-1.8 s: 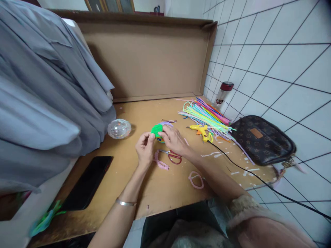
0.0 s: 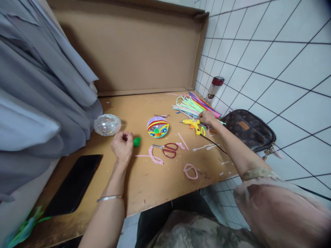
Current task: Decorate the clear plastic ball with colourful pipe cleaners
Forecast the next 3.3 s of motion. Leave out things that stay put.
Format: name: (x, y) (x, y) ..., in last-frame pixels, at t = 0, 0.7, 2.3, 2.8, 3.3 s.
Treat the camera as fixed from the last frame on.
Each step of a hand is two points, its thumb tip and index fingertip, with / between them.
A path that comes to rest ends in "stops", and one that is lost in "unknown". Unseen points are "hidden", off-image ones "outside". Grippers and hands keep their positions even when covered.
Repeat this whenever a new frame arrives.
right hand: (201, 120)/(199, 120) (202, 121)/(202, 117) (203, 118)/(203, 117) (201, 122)/(202, 122) (202, 112)/(203, 113)

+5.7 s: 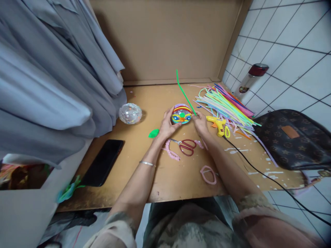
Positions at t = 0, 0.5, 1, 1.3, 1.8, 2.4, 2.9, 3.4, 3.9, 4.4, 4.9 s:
long green pipe cleaner: (184, 94) (183, 91) (179, 95) (183, 90) (180, 92) (159, 109) (168, 136) (162, 115) (158, 108) (156, 117) (155, 113)
left hand: (182, 124)/(175, 107) (181, 123)/(174, 108) (181, 122)/(173, 107) (180, 122)/(173, 107) (180, 122)/(173, 107) (161, 115)/(157, 109) (173, 148)/(175, 147) (164, 126)/(163, 127) (161, 124)/(156, 114) (170, 128)/(162, 120) (164, 123)/(167, 124)
right hand: (192, 114)/(189, 111) (191, 113)/(189, 110) (191, 114)/(188, 109) (192, 113)/(189, 109) (192, 114)/(189, 109) (183, 122)/(181, 123) (188, 145)/(187, 143) (190, 123)/(187, 124) (180, 125)/(177, 124) (178, 127)/(175, 126) (178, 127)/(175, 127)

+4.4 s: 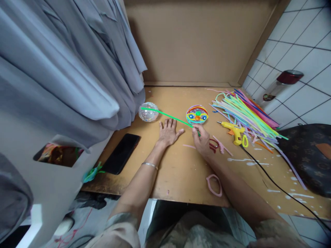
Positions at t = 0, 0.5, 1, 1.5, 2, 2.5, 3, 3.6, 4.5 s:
long green pipe cleaner: (172, 117) (172, 114) (172, 112) (183, 127) (185, 126) (183, 124) stops
left hand: (183, 130)/(176, 121) (180, 124)/(183, 126) (187, 129)/(186, 132) (183, 128)/(184, 127) (184, 127)/(186, 128) (183, 126)/(184, 129) (180, 125)/(182, 129) (180, 126)/(182, 127) (181, 126)/(182, 126)
right hand: (193, 130)/(190, 129) (193, 129)/(190, 129) (195, 128)/(191, 129) (202, 125)/(197, 124) (195, 130)/(193, 132) (192, 134)/(195, 134) (193, 136)/(194, 136) (197, 133)/(196, 132) (198, 129)/(198, 130)

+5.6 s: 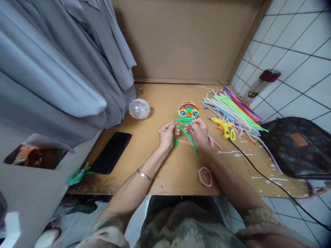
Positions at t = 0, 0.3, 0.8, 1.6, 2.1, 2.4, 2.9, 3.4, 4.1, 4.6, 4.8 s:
left hand: (176, 123)/(178, 124) (177, 122)/(179, 123) (178, 122)/(179, 123) (180, 122)/(180, 126) (181, 124)/(183, 125) (181, 123)/(181, 131) (182, 125)/(179, 133) (181, 123)/(180, 131) (181, 123)/(180, 128) stops
right hand: (188, 122)/(193, 122) (187, 124)/(191, 124) (187, 123)/(192, 123) (187, 123)/(191, 123) (187, 124)/(191, 123) (188, 126)/(190, 125) (187, 121)/(189, 125) (182, 124)/(183, 127) (182, 124)/(184, 127) (181, 127)/(183, 128) (183, 124)/(184, 128)

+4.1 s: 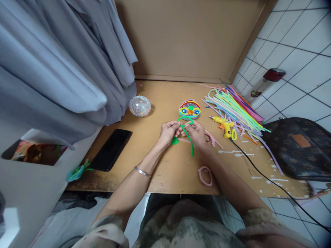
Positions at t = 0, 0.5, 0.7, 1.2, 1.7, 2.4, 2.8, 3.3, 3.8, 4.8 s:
left hand: (183, 121)/(181, 127) (182, 122)/(181, 127) (180, 122)/(180, 126) (176, 124)/(174, 131) (176, 124)/(177, 128) (175, 124)/(177, 127) (176, 125)/(176, 132) (175, 123)/(176, 128) (175, 123)/(173, 129) (169, 119)/(171, 123)
right hand: (183, 123)/(186, 125) (182, 125)/(185, 126) (185, 123)/(185, 127) (190, 123)/(187, 125) (189, 122)/(188, 122) (188, 122)/(188, 123) (189, 125)/(191, 125) (188, 124)/(190, 124) (189, 124)/(194, 127) (179, 123)/(183, 125)

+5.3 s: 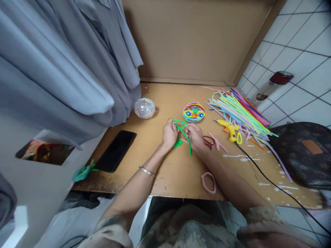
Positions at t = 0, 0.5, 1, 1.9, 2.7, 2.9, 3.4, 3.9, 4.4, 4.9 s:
long green pipe cleaner: (183, 130) (183, 129) (186, 130) (186, 128) (188, 132) (189, 132) (190, 133) (188, 129) stops
left hand: (173, 122)/(176, 126) (176, 123)/(178, 127) (179, 122)/(178, 130) (181, 121)/(179, 128) (183, 125)/(182, 132) (183, 126)/(183, 132) (185, 126)/(183, 133) (179, 123)/(179, 129) stops
right hand: (185, 125)/(188, 128) (179, 128)/(182, 130) (180, 130)/(182, 132) (184, 125)/(185, 129) (187, 122)/(189, 128) (186, 123)/(187, 128) (187, 122)/(190, 128) (190, 121)/(194, 130) (188, 121)/(188, 128) (185, 124)/(186, 128)

